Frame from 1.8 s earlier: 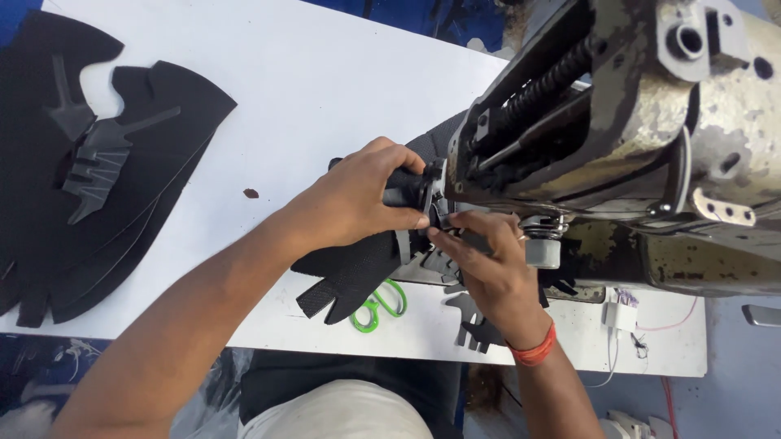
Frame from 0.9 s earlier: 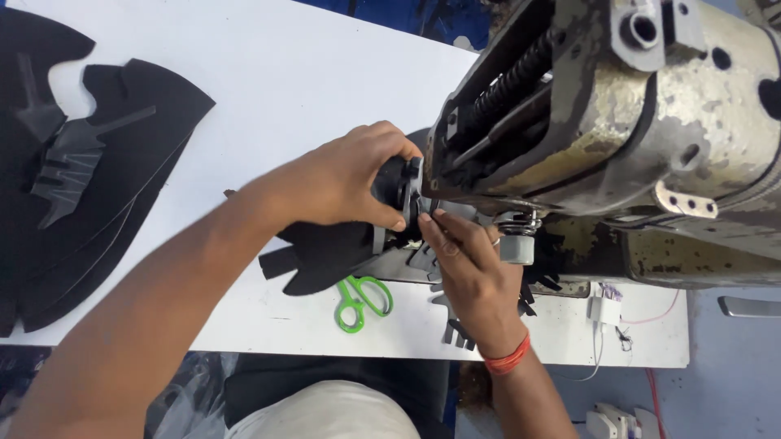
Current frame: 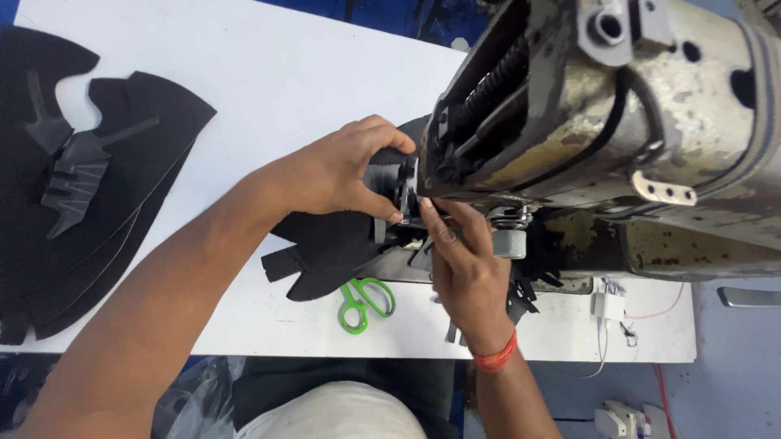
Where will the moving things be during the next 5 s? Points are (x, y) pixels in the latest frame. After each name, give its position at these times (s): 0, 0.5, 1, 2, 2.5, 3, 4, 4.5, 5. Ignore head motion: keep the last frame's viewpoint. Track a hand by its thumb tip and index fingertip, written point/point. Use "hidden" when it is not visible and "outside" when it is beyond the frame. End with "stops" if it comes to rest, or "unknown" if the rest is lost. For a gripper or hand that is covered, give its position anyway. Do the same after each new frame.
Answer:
black shoe upper with grey overlay: (372, 217) (379, 214) (381, 205) (385, 208) (382, 197) (400, 200) (375, 225) (377, 220) (396, 188)
left hand: (394, 223)/(409, 151) (377, 192)/(386, 169) (388, 226)/(382, 228) (390, 226)/(391, 220) (386, 217)/(389, 202) (374, 152)/(315, 82) (396, 223)/(362, 179) (385, 201)/(373, 154) (434, 150)/(450, 135)
right hand: (438, 236)/(422, 203) (426, 281)/(415, 263) (454, 251)/(434, 217) (461, 234)/(416, 204) (448, 236)/(415, 200) (477, 284)/(482, 249) (475, 233)/(421, 203) (471, 238)/(424, 206) (431, 264)/(419, 220)

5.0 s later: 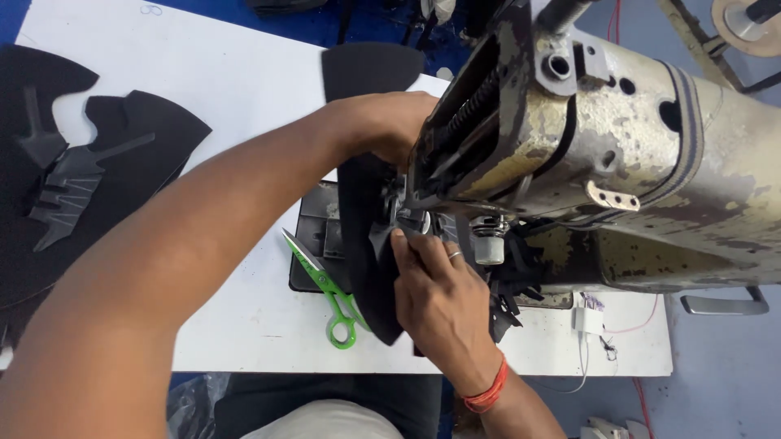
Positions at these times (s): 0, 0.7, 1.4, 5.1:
black shoe upper with grey overlay: (376, 205) (385, 223) (374, 230) (374, 245)
left hand: (412, 171)/(426, 157) (365, 231)/(332, 178) (380, 234)/(375, 190) (343, 411)/(354, 394)
right hand: (407, 274)/(395, 233) (433, 234)/(432, 221) (416, 244)/(409, 217) outside/(623, 432)

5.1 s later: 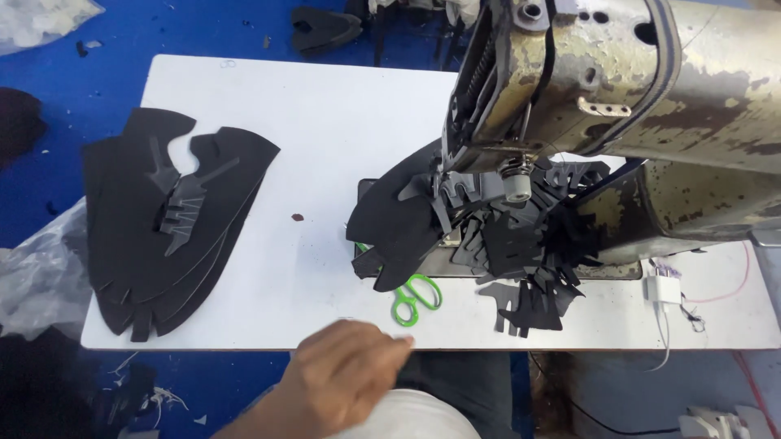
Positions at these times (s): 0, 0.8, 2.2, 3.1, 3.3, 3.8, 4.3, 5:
black shoe upper with grey overlay: (412, 213) (407, 196) (400, 194) (406, 191) (408, 191) (409, 194) (403, 194) (400, 195)
left hand: (396, 365)/(405, 346) (418, 211)/(405, 175) (408, 208)/(402, 175) (423, 212)/(399, 174) (423, 211)/(401, 174) (426, 212)/(402, 179) (413, 209)/(403, 176) (405, 206)/(399, 173)
right hand: (673, 400)/(673, 366) (442, 217)/(438, 194) (438, 221)/(426, 207) (446, 216)/(441, 189) (447, 214)/(442, 188) (448, 212)/(442, 186) (438, 222)/(428, 201) (441, 217)/(426, 202)

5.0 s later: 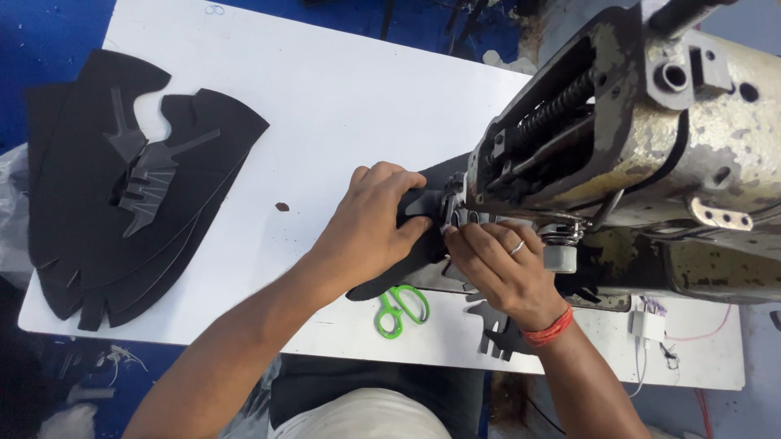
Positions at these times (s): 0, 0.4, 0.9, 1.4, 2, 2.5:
left hand: (423, 225)/(419, 185) (450, 234)/(415, 186) (447, 235)/(417, 184) (444, 237)/(422, 179) (444, 236)/(438, 169) (434, 194)/(439, 165)
right hand: (462, 244)/(449, 228) (462, 255)/(449, 234) (476, 242)/(475, 224) (475, 241)/(478, 223) (478, 241)/(475, 222) (441, 273)/(419, 276)

